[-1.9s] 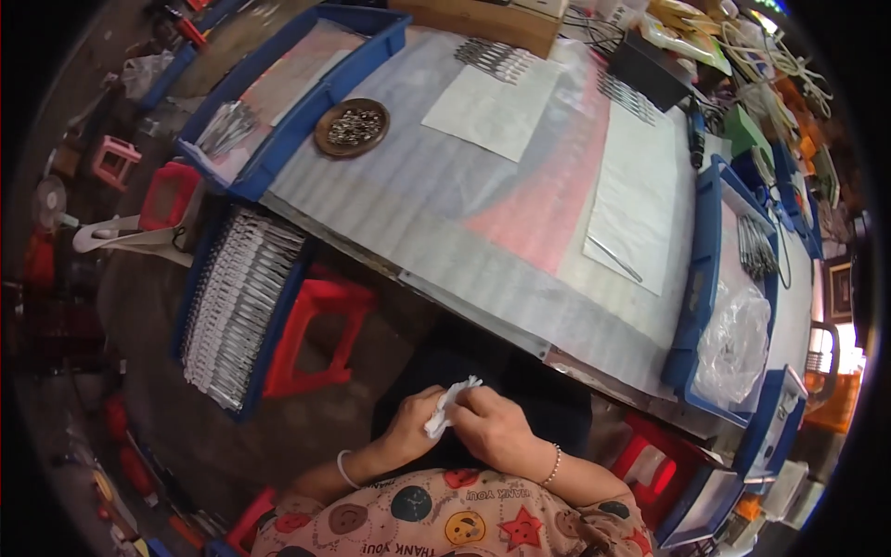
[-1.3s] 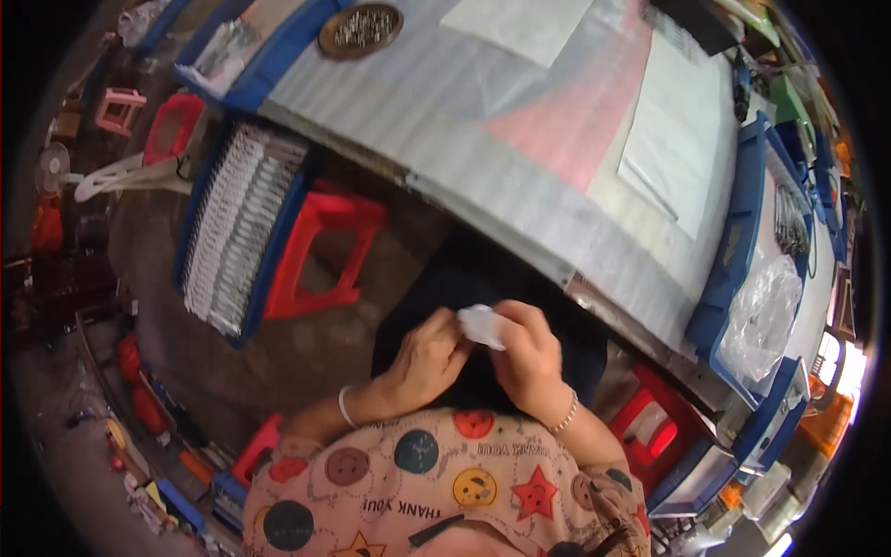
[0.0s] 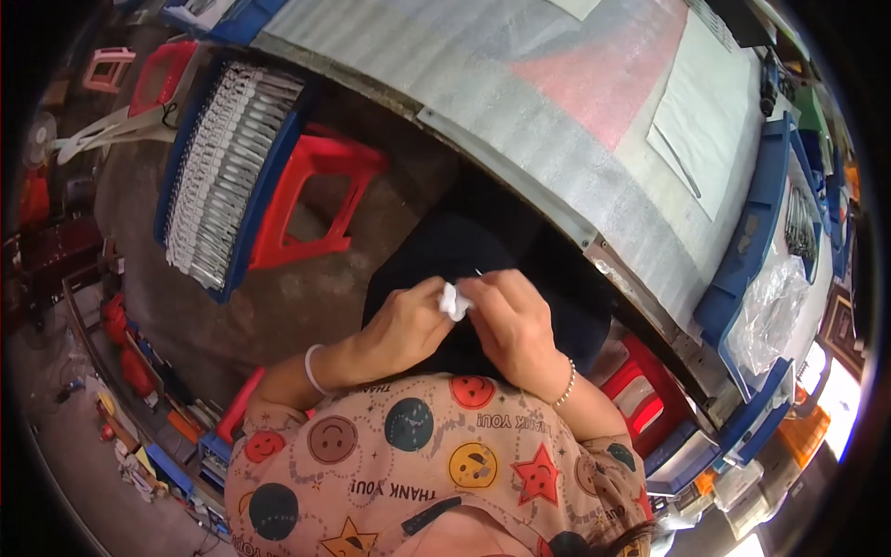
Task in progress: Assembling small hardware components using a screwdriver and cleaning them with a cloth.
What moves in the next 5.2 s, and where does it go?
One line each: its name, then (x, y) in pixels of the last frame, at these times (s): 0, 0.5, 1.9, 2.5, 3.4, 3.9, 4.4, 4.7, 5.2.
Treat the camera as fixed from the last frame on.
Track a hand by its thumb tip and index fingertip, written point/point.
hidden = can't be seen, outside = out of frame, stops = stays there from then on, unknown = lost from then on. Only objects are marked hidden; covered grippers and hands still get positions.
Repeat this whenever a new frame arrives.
white wiping cloth: (452, 301) (449, 295) (705, 233) stops
metal drawing compass with white head: hidden hidden (418, 263) (278, 186) (230, 168) hidden hidden hidden hidden
small screwdriver: hidden hidden (481, 298) hidden hidden hidden (492, 278) (498, 277) (509, 277)
left hand: (452, 315)/(457, 305) (444, 313)/(451, 298) (418, 261)/(445, 260) (270, 226)/(270, 199) (327, 251)/(329, 233) (321, 241)/(324, 227) outside outside (525, 8)/outside
right hand: (477, 305)/(468, 286) (475, 303)/(463, 283) (569, 271)/(560, 244) (288, 194)/(280, 184) (237, 180)/(228, 172) (479, 269)/(496, 227) (486, 291)/(500, 273) (477, 306)/(485, 310) (505, 276)/(499, 275)

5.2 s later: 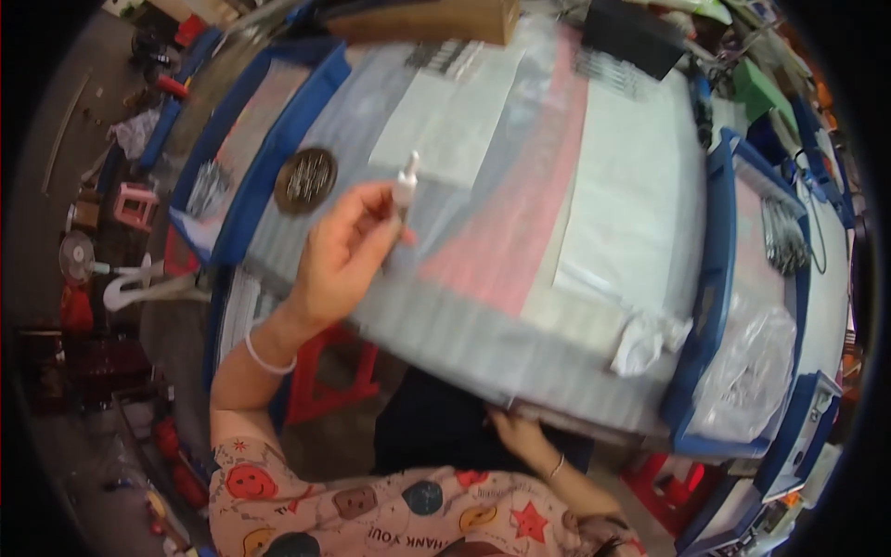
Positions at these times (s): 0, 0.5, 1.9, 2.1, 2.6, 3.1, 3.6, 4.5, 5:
metal drawing compass with white head: (402, 198) (428, 448) (447, 420) (452, 420) (456, 415) (452, 413) stops
small screwdriver: (487, 415) (489, 417) (474, 435) (481, 437) (471, 428) hidden hidden (472, 427) (469, 428)
left hand: (393, 229)/(400, 196) (427, 452)/(447, 455) (450, 425)/(463, 434) (455, 426)/(462, 432) (458, 425)/(452, 426) (457, 419)/(454, 422) (455, 416)/(450, 419) (451, 420)/(455, 427) (453, 422)/(458, 429)
right hand: (490, 412)/(489, 409) (468, 430)/(468, 422) (485, 457)/(470, 434) (489, 448)/(483, 431) (478, 449)/(468, 424) (479, 450)/(461, 418) (469, 441)/(455, 414) (482, 463)/(471, 437) (480, 453)/(469, 432)

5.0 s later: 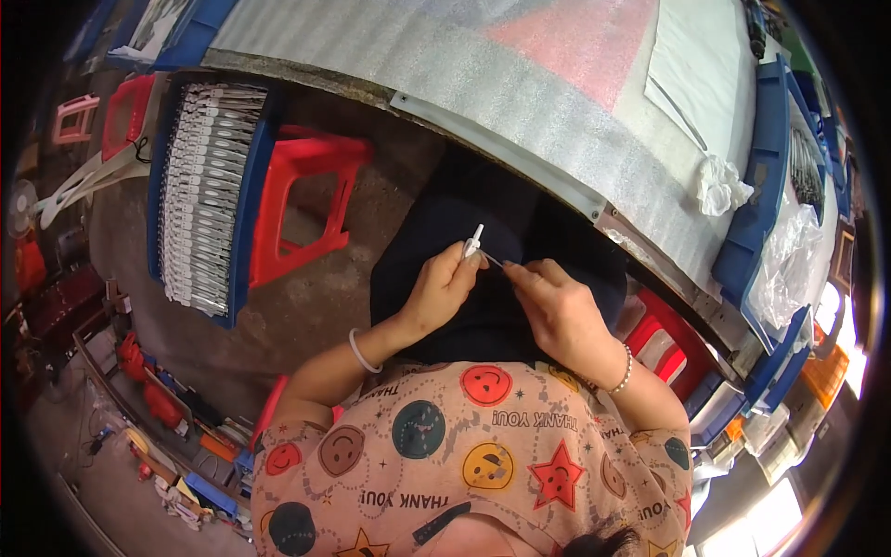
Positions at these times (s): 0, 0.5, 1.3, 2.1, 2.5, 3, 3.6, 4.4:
right hand: (524, 297)/(512, 269) (515, 293)/(497, 260) (510, 286)/(490, 251) (523, 305)/(511, 272) (509, 294)/(499, 266) (513, 295)/(494, 260) (505, 286)/(491, 255) (523, 305)/(510, 270)

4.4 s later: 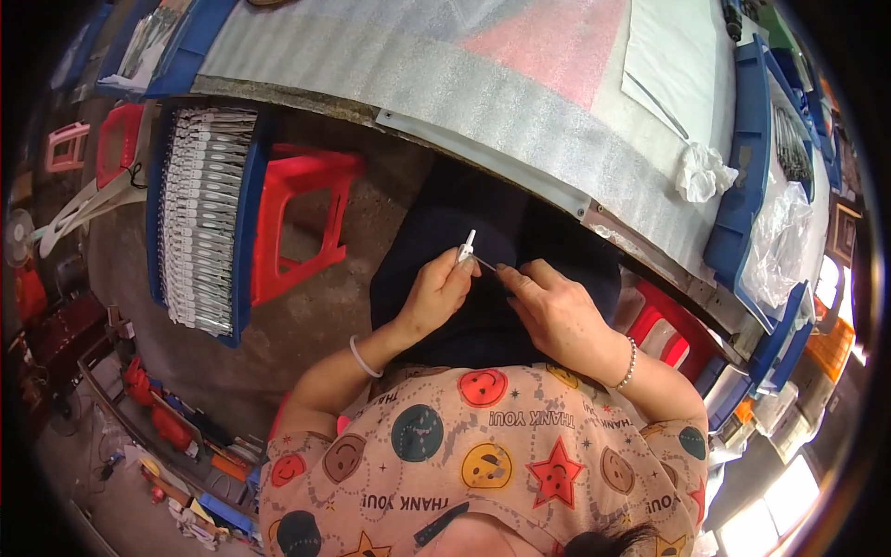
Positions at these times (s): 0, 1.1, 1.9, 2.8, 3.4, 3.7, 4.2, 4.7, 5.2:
metal drawing compass with white head: (465, 252) (468, 255) (460, 253) (490, 261) (482, 261) (479, 265) (478, 265) (472, 267) (466, 279)
small screwdriver: (496, 270) (483, 257) (504, 261) (511, 244) stops
left hand: (469, 263)/(474, 276) (474, 263)/(468, 268) (467, 265)/(473, 276) (480, 271)/(483, 258) (473, 267)/(475, 258) (470, 271)/(471, 263) (465, 273)/(469, 265) (461, 278)/(463, 266) (456, 284)/(458, 277)
right hand: (520, 305)/(504, 272) (513, 293)/(494, 260) (521, 285)/(515, 261) (475, 291)/(480, 305) (461, 291)/(472, 310) (458, 298)/(468, 317) (456, 296)/(467, 316) (454, 299)/(463, 318) (454, 307)/(463, 326)

